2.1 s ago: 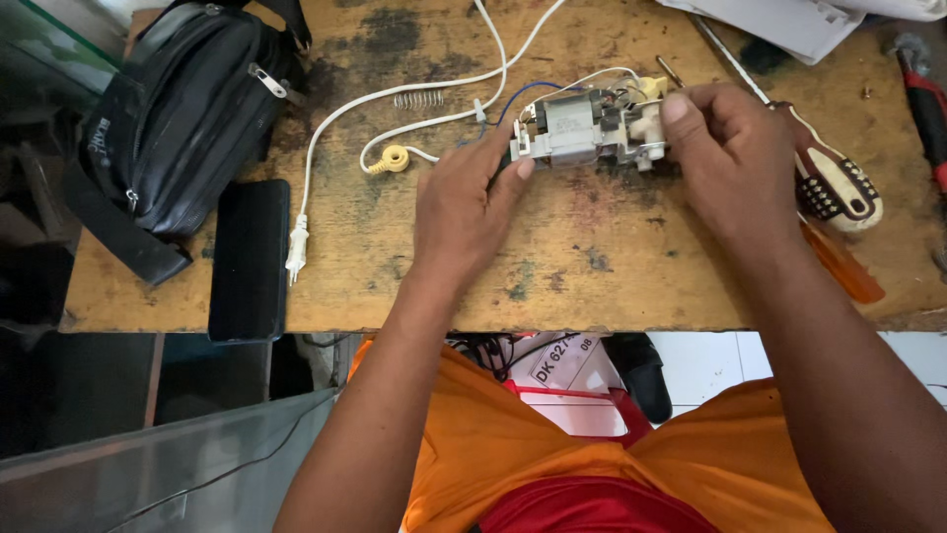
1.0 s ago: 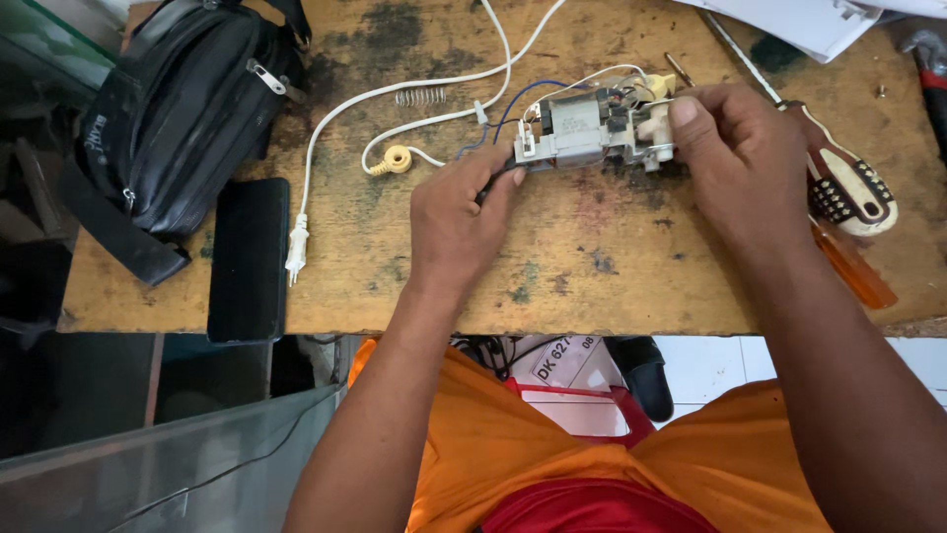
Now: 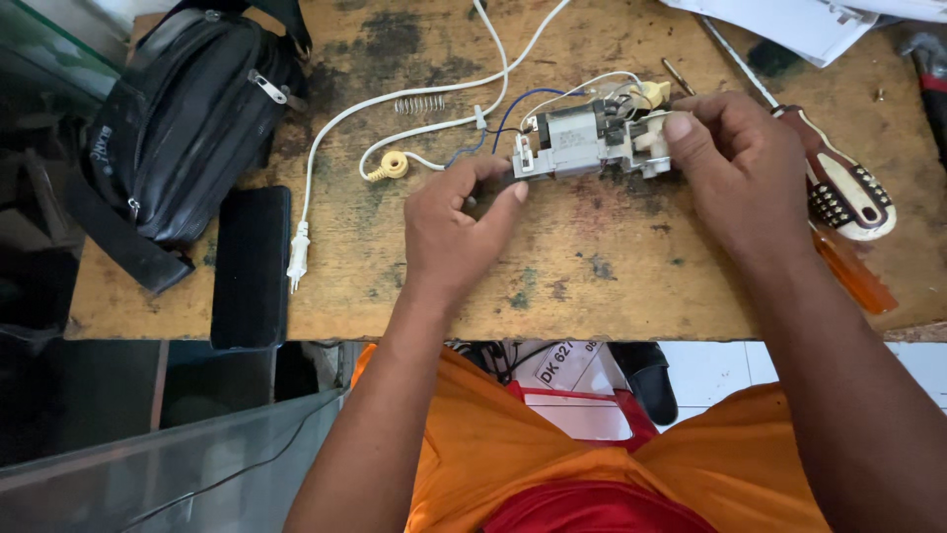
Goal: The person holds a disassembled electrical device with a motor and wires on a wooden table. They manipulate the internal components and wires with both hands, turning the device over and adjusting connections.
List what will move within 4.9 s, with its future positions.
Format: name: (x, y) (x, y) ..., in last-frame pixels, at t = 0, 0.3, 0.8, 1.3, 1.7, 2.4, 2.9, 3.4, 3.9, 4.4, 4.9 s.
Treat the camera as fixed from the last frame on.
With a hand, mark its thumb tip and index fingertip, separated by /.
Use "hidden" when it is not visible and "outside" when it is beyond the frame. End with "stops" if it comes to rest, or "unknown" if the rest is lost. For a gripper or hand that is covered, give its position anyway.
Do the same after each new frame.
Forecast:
grey electric motor assembly with wires: (586, 141) (589, 142) (590, 143) (589, 143) (587, 146) (587, 148) (588, 149) (586, 149) (586, 151) (583, 160) (580, 173)
left hand: (516, 192)/(511, 174) (517, 168)/(510, 194) (532, 138)/(528, 146) (526, 141)/(526, 141) (525, 148)/(524, 140) (523, 149)/(523, 147) (525, 154)/(525, 150) (524, 133)/(516, 151) (520, 131)/(514, 144) (506, 158)/(520, 153) (505, 181)/(516, 176)
right hand: (675, 119)/(669, 119) (675, 121)/(669, 124) (676, 123)/(669, 126) (676, 126)/(673, 122) (672, 130)/(673, 127) (670, 131)/(670, 132) (672, 137)/(677, 140) (666, 134)/(669, 120) (667, 137)/(667, 118) (665, 166)/(663, 123) (654, 190)/(666, 127)

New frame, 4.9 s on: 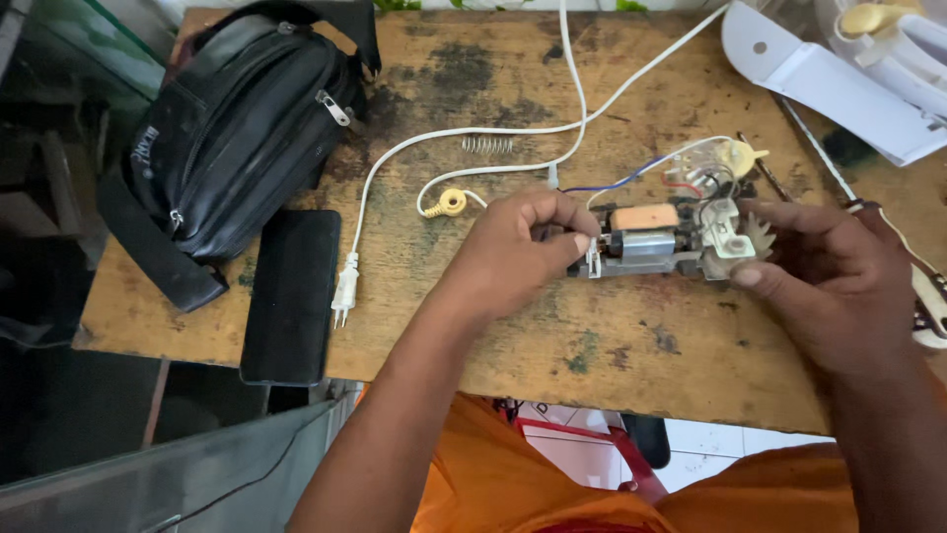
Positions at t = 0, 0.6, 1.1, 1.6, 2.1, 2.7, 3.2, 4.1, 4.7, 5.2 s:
left hand: (580, 239)/(592, 235) (499, 250)/(531, 235) (533, 298)/(531, 296) (595, 262)/(596, 238) (605, 256)/(602, 247) (599, 260)/(601, 259) (590, 241)/(591, 235) (625, 167)/(644, 157) (626, 177)/(614, 184) (604, 174)/(601, 179)
right hand: (732, 270)/(753, 207) (735, 285)/(766, 212) stops

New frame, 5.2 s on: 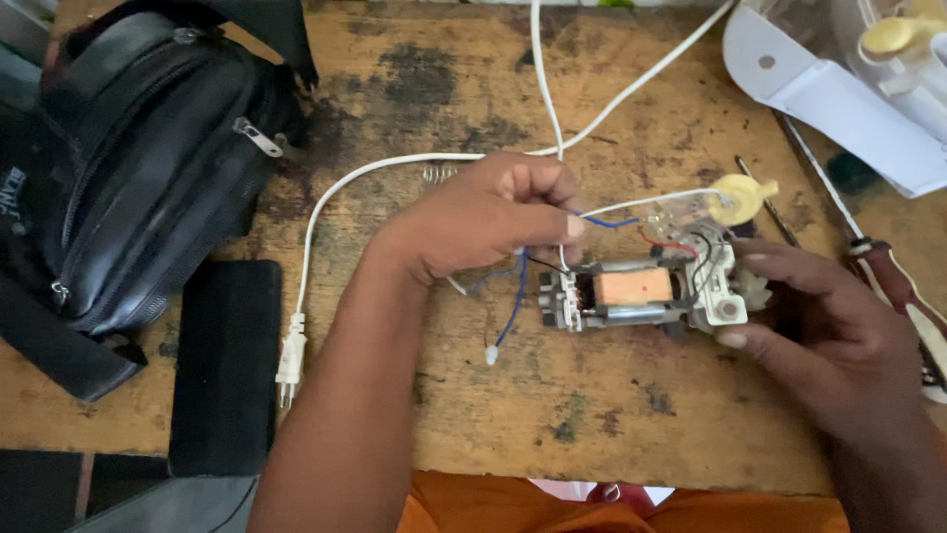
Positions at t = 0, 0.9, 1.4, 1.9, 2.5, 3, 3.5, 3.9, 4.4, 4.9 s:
grey electric motor assembly with wires: (644, 293) (642, 293) (638, 276) (639, 273) (644, 267) (649, 286) (654, 312) (651, 317) (647, 312) (647, 310)
clear switch plate with yellow knob: (701, 209) (701, 209) (701, 209) (701, 209) (701, 209) (701, 209) (701, 209) (731, 236) (718, 224) (706, 220)
left hand: (580, 230)/(577, 233) (584, 229)/(576, 232) (583, 197)/(573, 197) (605, 294)/(627, 183) (596, 282)/(623, 188) (599, 283)/(623, 195) (634, 305)/(669, 215) (674, 272)/(677, 202) (678, 251)/(703, 204) (659, 241)/(695, 188)
right hand: (726, 342)/(752, 266) (726, 332)/(752, 256) (718, 312)/(749, 249) (713, 306)/(739, 237) (723, 299)/(750, 236) (748, 295)/(745, 238) (726, 334)/(744, 274) (775, 290)/(770, 259) (734, 247)/(745, 219) (738, 231)/(748, 217)

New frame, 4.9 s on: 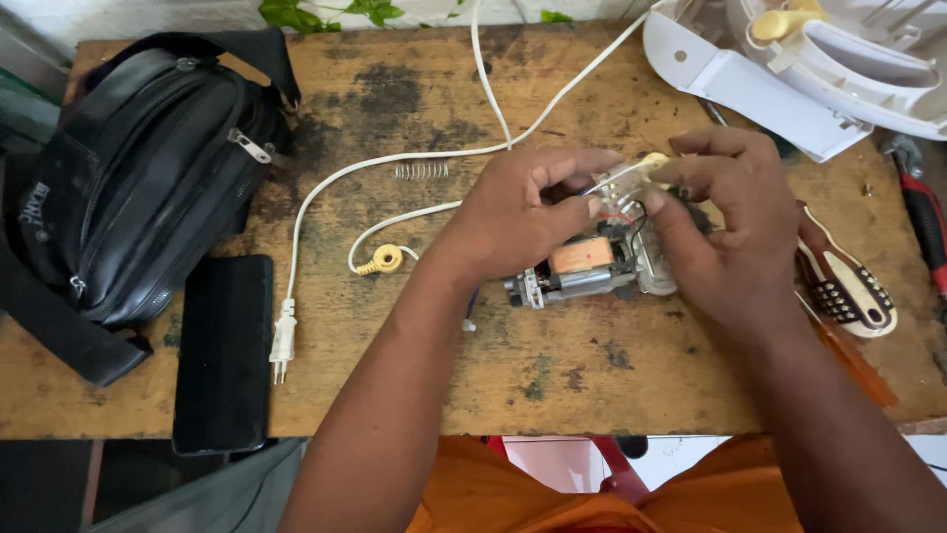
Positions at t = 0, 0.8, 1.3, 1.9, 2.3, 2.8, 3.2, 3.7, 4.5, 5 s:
clear switch plate with yellow knob: (629, 184) (633, 194) (636, 197) (634, 200) (636, 195) (645, 179) (651, 186) (660, 192) (653, 195) (649, 189)
left hand: (592, 206)/(620, 159) (591, 211)/(642, 135) (587, 208)/(660, 123) (587, 212)/(661, 110) (593, 208)/(643, 119) (585, 200)/(627, 161) (585, 204)/(626, 163) (603, 203)/(627, 170) (580, 196)/(598, 158) (532, 307)/(513, 221)
right hand: (655, 189)/(661, 177) (660, 179)/(653, 163) (661, 181)/(650, 169) (661, 182)/(655, 174) (660, 179)/(654, 165) (702, 175)/(693, 156) (721, 182)/(705, 160) (712, 190)/(698, 157) (707, 190)/(691, 159) (681, 231)/(668, 225)

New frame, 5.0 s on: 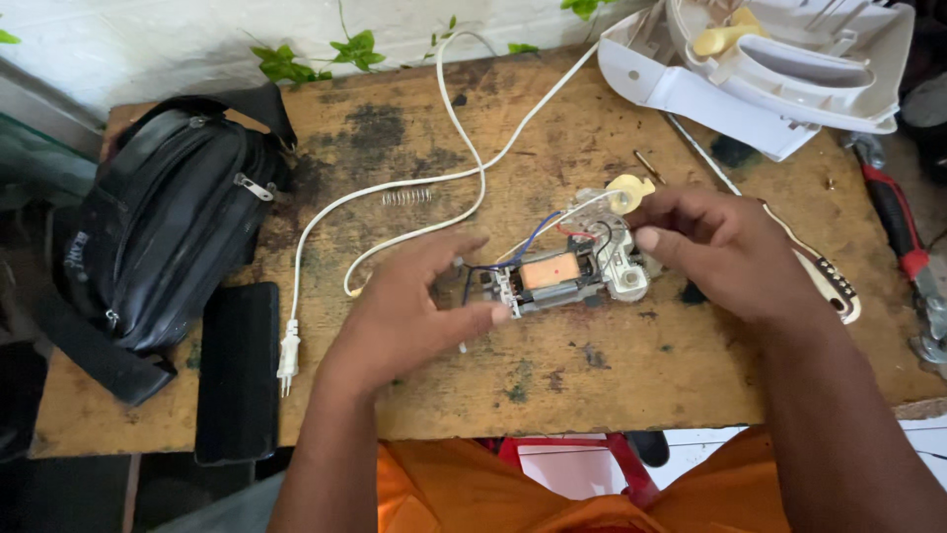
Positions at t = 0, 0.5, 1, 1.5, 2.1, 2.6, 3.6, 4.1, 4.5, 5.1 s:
grey electric motor assembly with wires: (561, 278) (561, 259) (549, 254) (555, 266) (553, 277) (552, 274) (551, 284) stops
clear switch plate with yellow knob: (607, 201) (618, 216) (624, 273) (609, 321) (603, 346) stops
left hand: (500, 315)/(484, 238) (497, 298)/(494, 242) (490, 297)/(494, 251) (488, 296)/(497, 266) (485, 318)/(498, 286) (478, 296)/(498, 272) (482, 305)/(498, 269) (487, 305)/(499, 269) (483, 307)/(499, 271) (482, 313)/(500, 273)
right hand: (640, 238)/(630, 232) (610, 282)/(606, 213) (669, 309)/(625, 268) (622, 332)/(627, 330) (619, 310)/(620, 300) (616, 289)/(611, 290) (601, 335)/(605, 311) (607, 317)/(614, 297) (608, 320)/(602, 292) (617, 308)/(608, 301)

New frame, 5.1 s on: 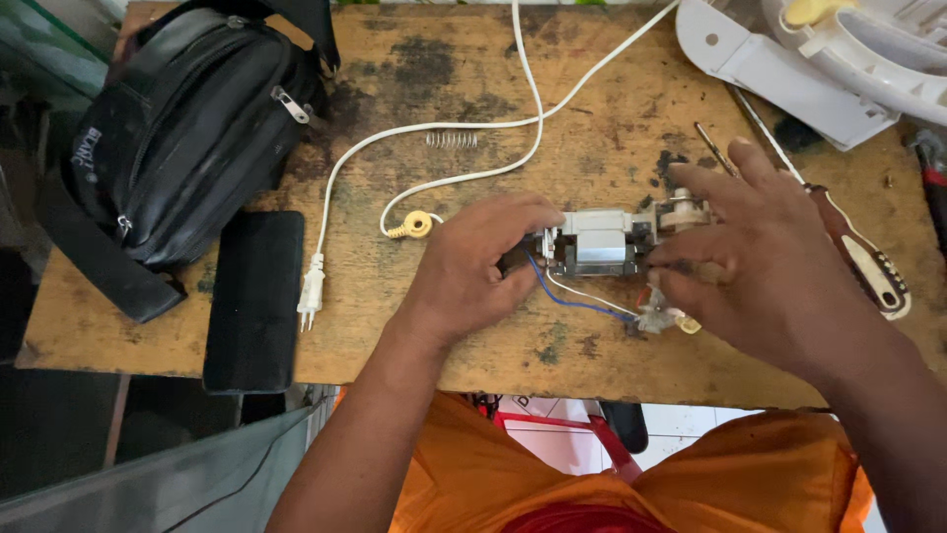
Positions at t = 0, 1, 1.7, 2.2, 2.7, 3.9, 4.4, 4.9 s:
left hand: (529, 264)/(559, 221) (538, 261)/(561, 220) (537, 290)/(580, 214) (575, 279)/(579, 208) (576, 278)/(577, 207) (542, 295)/(561, 271) (581, 292)/(550, 277) (558, 303)/(552, 296)

